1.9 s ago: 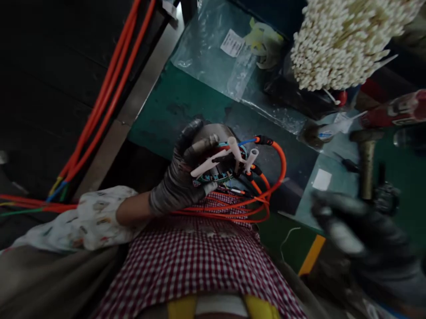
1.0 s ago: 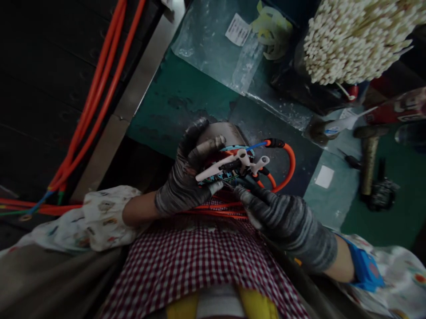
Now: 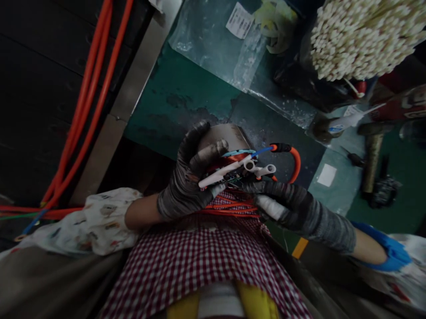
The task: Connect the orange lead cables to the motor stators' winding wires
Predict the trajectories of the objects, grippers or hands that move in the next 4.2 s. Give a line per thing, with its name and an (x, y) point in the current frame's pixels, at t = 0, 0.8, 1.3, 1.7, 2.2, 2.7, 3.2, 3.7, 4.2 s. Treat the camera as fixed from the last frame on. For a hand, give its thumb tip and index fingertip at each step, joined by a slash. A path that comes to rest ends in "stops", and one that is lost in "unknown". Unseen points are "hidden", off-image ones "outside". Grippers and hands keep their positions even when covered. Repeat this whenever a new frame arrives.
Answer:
motor stator with orange lead cables: (226, 158) (228, 161) (229, 162) (229, 162) (227, 159) (241, 156) (248, 156) (245, 155) (228, 134)
black-handled snips: (240, 185) hidden hidden (238, 186) (350, 168) stops
left hand: (229, 181)/(228, 141) (228, 188)/(222, 147) (227, 186)/(224, 148) (226, 181)/(227, 149) (223, 175)/(230, 136) (231, 170)/(242, 133) (233, 172)/(257, 141) (235, 173)/(254, 142) (224, 150)/(234, 92)
right hand: (256, 199)/(239, 189) (250, 198)/(231, 189) (252, 199)/(229, 190) (247, 200)/(229, 186) (344, 178)/(347, 168) (244, 169)/(250, 154) (244, 172)/(245, 158) (240, 174)/(241, 161) (235, 149)/(235, 146)

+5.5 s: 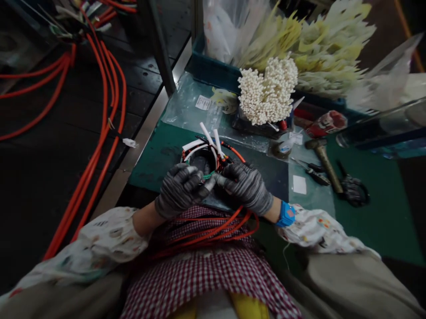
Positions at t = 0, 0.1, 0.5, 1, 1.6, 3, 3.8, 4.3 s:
white cable tie: hidden hidden hidden (287, 134) (219, 193) hidden (216, 146) (216, 146)
left hand: (205, 180)/(211, 182) (203, 180)/(210, 183) (211, 179)/(207, 179) (212, 180)/(208, 180) (209, 180)/(209, 178) (207, 181)/(212, 178) (187, 174)/(195, 177) (192, 181)/(191, 176)
right hand: (212, 176)/(221, 180) (213, 181)/(215, 179) (274, 138)/(282, 126) (318, 135)/(325, 120) (236, 208)/(233, 218) (213, 196)/(212, 195) (206, 152)/(199, 144) (241, 119)/(245, 110)

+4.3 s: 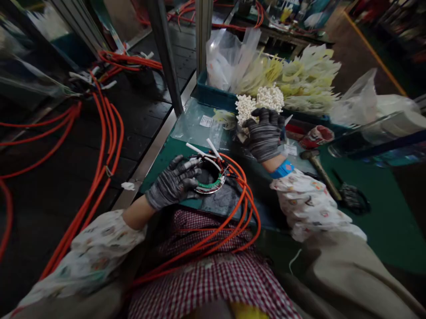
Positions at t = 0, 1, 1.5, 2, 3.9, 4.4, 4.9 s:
small white glue bottle: (283, 154) (283, 154) (283, 154) (283, 154) (283, 154) (280, 154) (220, 199)
white cable tie: (220, 157) (220, 157) (220, 157) (220, 157) (226, 155) (227, 162) (227, 169)
white cable tie: hidden (213, 190) (214, 196) (212, 201) hidden (203, 188) (200, 201)
left hand: (198, 191)/(196, 185) (203, 186)/(198, 184) (206, 190)/(200, 186) (206, 191)/(202, 184) (197, 188)/(192, 179) (205, 160)/(199, 157) (202, 161)/(202, 151)
right hand: (240, 134)/(243, 128) (244, 172)/(247, 176) (232, 213)/(242, 217) (222, 220)/(214, 222) (245, 153)/(240, 153) (277, 152)/(279, 151) (218, 203)/(217, 193)

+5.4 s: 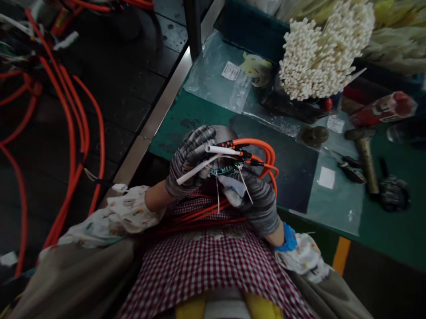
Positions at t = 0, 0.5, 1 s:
motor stator with orange lead cables: (220, 159) (224, 158) (248, 150)
small white glue bottle: (233, 185) (242, 182) (264, 172)
white cable tie: (218, 195) (222, 196) (241, 191)
left hand: (213, 175)/(217, 143) (216, 169)/(222, 145) (253, 144)/(262, 128)
right hand: (227, 187)/(225, 174) (234, 180)/(229, 175) (251, 173)/(252, 172)

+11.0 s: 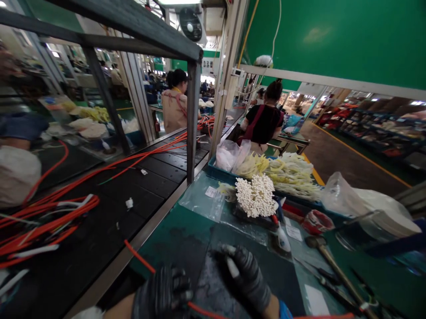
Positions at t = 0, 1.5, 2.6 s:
single orange cable: (203, 311) (225, 315) (222, 314)

